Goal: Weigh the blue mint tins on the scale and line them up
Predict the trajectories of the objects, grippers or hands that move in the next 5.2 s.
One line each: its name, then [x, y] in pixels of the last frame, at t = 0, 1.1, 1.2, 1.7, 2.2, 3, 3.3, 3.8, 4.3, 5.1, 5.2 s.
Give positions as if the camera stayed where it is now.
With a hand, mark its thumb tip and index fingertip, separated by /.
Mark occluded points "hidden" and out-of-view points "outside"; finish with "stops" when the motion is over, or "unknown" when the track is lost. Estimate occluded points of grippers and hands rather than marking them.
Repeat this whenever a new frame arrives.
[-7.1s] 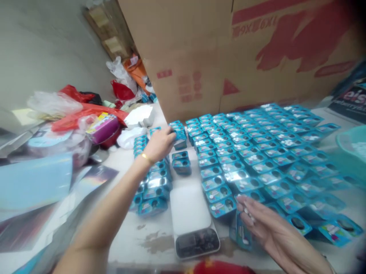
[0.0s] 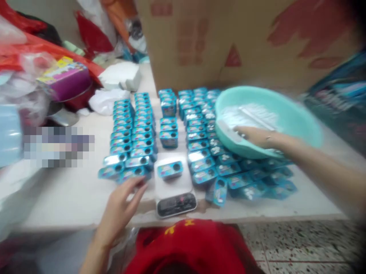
blue mint tin: [170, 170] [170, 170] [170, 170] [170, 170] [170, 170] [171, 150] [170, 132] [168, 116] stops
blue mint tin: hidden hidden hidden hidden hidden hidden hidden [168, 103] [168, 95] [173, 168] [173, 168]
handful of white mints: hidden hidden hidden hidden [194, 164] [197, 169] [216, 164] [211, 176] [207, 187] [214, 205] [211, 201]
left hand: [146, 189]/[147, 179] [145, 194]/[148, 187] [145, 197]/[148, 189] [146, 196]/[150, 188] [147, 194]/[150, 187] [170, 154]/[175, 141] [169, 106]/[172, 96] [170, 106]/[171, 103] [167, 96]/[165, 96] [147, 184]/[147, 176] [138, 195]/[140, 190]

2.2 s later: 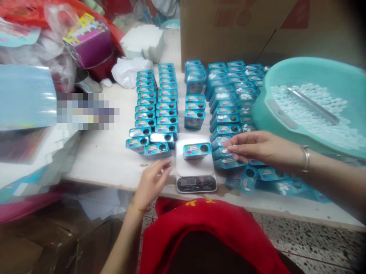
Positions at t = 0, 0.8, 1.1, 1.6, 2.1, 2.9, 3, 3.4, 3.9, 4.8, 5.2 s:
blue mint tin: [197, 151] [202, 128] [198, 109] [193, 92] stops
blue mint tin: hidden hidden hidden [194, 76] [202, 61] [196, 149] stops
handful of white mints: [229, 146] [241, 150] [268, 148] [254, 162] [243, 172] [248, 191] [246, 188] hidden hidden hidden hidden
left hand: [170, 170]/[172, 164] [201, 132]/[208, 118] [199, 77]/[205, 64] [197, 81]/[198, 77] [203, 61]/[201, 62] [176, 159]/[176, 151] [164, 169]/[164, 164] [160, 176]/[161, 173] [160, 175]/[161, 173] [207, 167]/[211, 151] [199, 159]/[206, 144]
right hand: [227, 149]/[225, 149] [235, 144]/[229, 155] [265, 145]/[244, 155] unknown

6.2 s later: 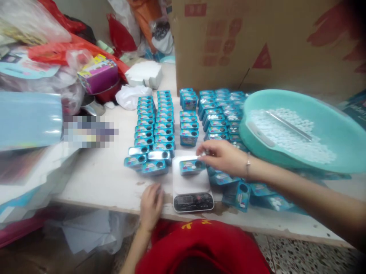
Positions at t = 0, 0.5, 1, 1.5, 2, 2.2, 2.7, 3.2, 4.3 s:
blue mint tin: [192, 166] [192, 166] [192, 166] [192, 166] [193, 165] [197, 164] [196, 166] [196, 166] [210, 168]
left hand: [161, 192]/[161, 186] [162, 192]/[162, 186] [162, 192]/[162, 186] [164, 192]/[163, 183] [196, 168]/[194, 167] [208, 180]/[206, 175] [197, 177]/[195, 155] [195, 176]/[194, 152] [199, 173]/[205, 163]
right hand: [202, 157]/[199, 158] [199, 159]/[198, 164] [221, 157]/[222, 158] [207, 164]/[210, 168] [203, 179]/[203, 187] [211, 175]/[202, 187] [259, 179]/[250, 176] [268, 177]/[256, 177] [224, 174]/[217, 182]

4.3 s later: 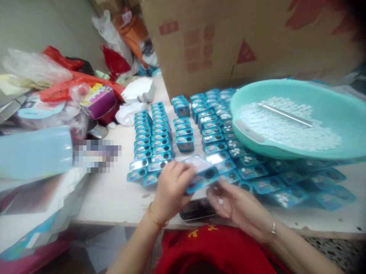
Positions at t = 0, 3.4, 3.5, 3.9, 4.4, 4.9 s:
blue mint tin: [200, 175] hidden hidden [182, 117] stops
left hand: [194, 180]/[197, 170] [188, 189]/[189, 170] [179, 189]/[176, 174] [166, 209]/[164, 203] [177, 191]/[175, 178] [172, 196]/[174, 188]

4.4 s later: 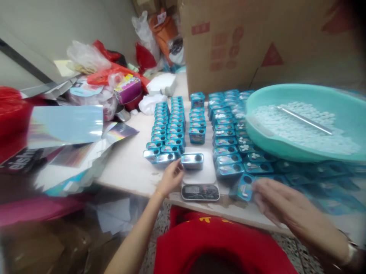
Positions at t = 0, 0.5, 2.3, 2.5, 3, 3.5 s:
left hand: [183, 171]/[183, 160] [178, 173]/[180, 168] [172, 173]/[173, 169] [172, 176]/[174, 172] [175, 181]/[177, 177] [174, 180]/[176, 177]
right hand: [258, 187]/[253, 196] [196, 156]/[203, 161] [296, 110]/[283, 114] [226, 139]/[226, 138] [203, 155]/[202, 157] [223, 151]/[222, 148]

